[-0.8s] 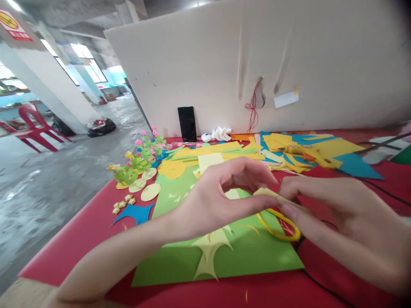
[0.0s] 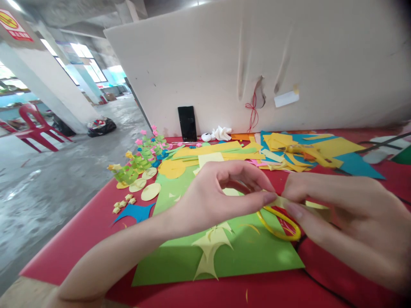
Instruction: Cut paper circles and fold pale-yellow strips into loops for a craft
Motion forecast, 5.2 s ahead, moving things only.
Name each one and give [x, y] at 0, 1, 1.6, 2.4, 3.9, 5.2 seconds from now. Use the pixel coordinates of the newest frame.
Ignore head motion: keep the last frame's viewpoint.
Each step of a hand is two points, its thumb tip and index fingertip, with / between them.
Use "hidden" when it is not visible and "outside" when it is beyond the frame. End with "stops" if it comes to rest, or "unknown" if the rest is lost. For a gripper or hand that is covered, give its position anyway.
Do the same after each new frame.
pale-yellow paper strip: [282, 203] [277, 211] [277, 181] [277, 198] [280, 199] [274, 215]
left hand: [277, 202]/[272, 197] [283, 203]/[282, 203] [270, 182]/[268, 196] [272, 199]/[262, 214] [283, 212]/[275, 212] [274, 200]/[267, 203]

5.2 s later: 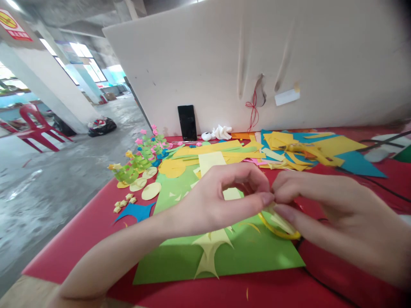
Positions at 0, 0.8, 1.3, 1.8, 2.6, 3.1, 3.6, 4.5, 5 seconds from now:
pale-yellow paper strip: [275, 214] [282, 211] [284, 199] [284, 202] [286, 207] [280, 197] [282, 207] [280, 195] [280, 196]
left hand: [275, 199]/[268, 202] [282, 206]/[268, 211] [277, 193]/[271, 195] [275, 200]/[278, 199] [274, 199]/[275, 202] [270, 195]/[271, 198] [272, 197]/[272, 200] [277, 199]/[279, 207] [281, 196]/[277, 215]
right hand: [272, 206]/[282, 221] [283, 201]/[290, 213] [285, 195]/[287, 205] [283, 199]/[285, 206] [280, 193]/[282, 198] [274, 197]/[279, 190] [278, 198]/[284, 202] [284, 182]/[277, 188] [279, 194]/[281, 209]

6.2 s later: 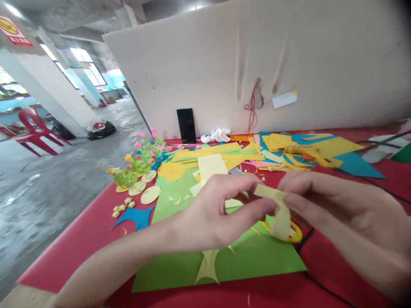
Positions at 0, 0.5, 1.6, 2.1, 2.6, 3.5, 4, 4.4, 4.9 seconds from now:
pale-yellow paper strip: [281, 204] [275, 211] [250, 176] [253, 182] [265, 184] [292, 182] [285, 181] [286, 176] [283, 179]
left hand: [279, 203]/[273, 218] [275, 207]/[263, 225] [273, 192]/[264, 185] [276, 188]/[268, 192] [271, 190]/[260, 190] [281, 201]/[293, 186] [272, 187]/[278, 191] [273, 189]/[266, 149] [268, 179]/[266, 202]
right hand: [279, 202]/[283, 216] [277, 201]/[284, 221] [265, 202]/[271, 213] [264, 204]/[289, 230] [274, 198]/[298, 222] [279, 201]/[305, 231] [264, 196]/[271, 208] [271, 197]/[277, 200] [279, 189]/[284, 198]

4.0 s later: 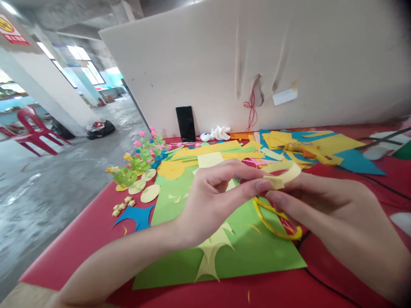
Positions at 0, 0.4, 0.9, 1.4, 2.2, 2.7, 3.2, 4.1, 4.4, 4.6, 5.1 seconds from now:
pale-yellow paper strip: [284, 178] [286, 173] [283, 175] [272, 178] [280, 177] [295, 187] [281, 173] [247, 165] [247, 165] [260, 173] [263, 178]
left hand: [271, 184]/[278, 188] [273, 186]/[266, 145] [267, 176]/[266, 199] [271, 193]/[262, 216] [281, 197]/[267, 219] [287, 209]/[269, 231] [272, 178]/[265, 191] [265, 177]/[256, 178] [267, 176]/[258, 179] [268, 176]/[264, 176] [271, 184]/[265, 180]
right hand: [264, 193]/[271, 205] [270, 194]/[277, 197] [279, 186]/[284, 195] [273, 193]/[277, 196] [284, 188]/[279, 192] unknown

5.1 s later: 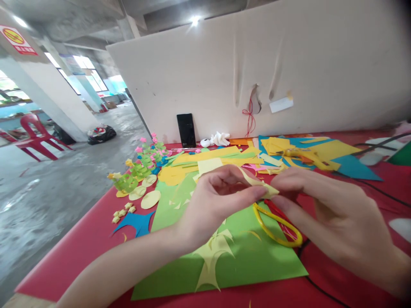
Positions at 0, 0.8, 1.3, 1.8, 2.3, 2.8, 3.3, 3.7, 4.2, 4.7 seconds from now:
pale-yellow paper strip: [261, 186] [250, 203] [257, 207] [246, 207] [254, 197] [282, 196] [291, 197] [293, 196] [267, 198] [262, 209]
left hand: [268, 191]/[263, 188] [267, 198]/[269, 193] [266, 206]/[280, 194] [263, 201]/[269, 201] [270, 199]/[272, 202] [271, 201]/[268, 208] [268, 201]/[267, 205] [262, 186]/[262, 185] [264, 186]/[256, 159] [264, 198]/[264, 169]
right hand: [273, 197]/[273, 201] [272, 199]/[280, 219] [271, 196]/[279, 218] [267, 198]/[278, 219] [277, 197]/[279, 214] [272, 194]/[273, 215] [273, 195]/[271, 210] [267, 194]/[259, 193] [276, 191]/[268, 186] [282, 198]/[268, 203]

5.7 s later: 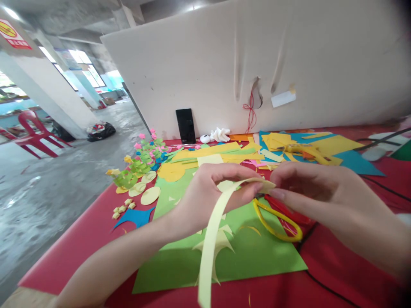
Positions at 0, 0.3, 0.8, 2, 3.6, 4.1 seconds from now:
pale-yellow paper strip: [232, 190] [232, 175] [241, 179] [240, 199] [264, 211] [279, 211]
left hand: [265, 188]/[267, 189] [262, 182]/[268, 188] [266, 187]/[268, 191] [269, 198]/[269, 189] [265, 191]/[259, 171] [266, 187]/[277, 187]
right hand: [267, 193]/[273, 198] [275, 192]/[274, 197] [274, 194]/[274, 207] [267, 199]/[271, 218] unknown

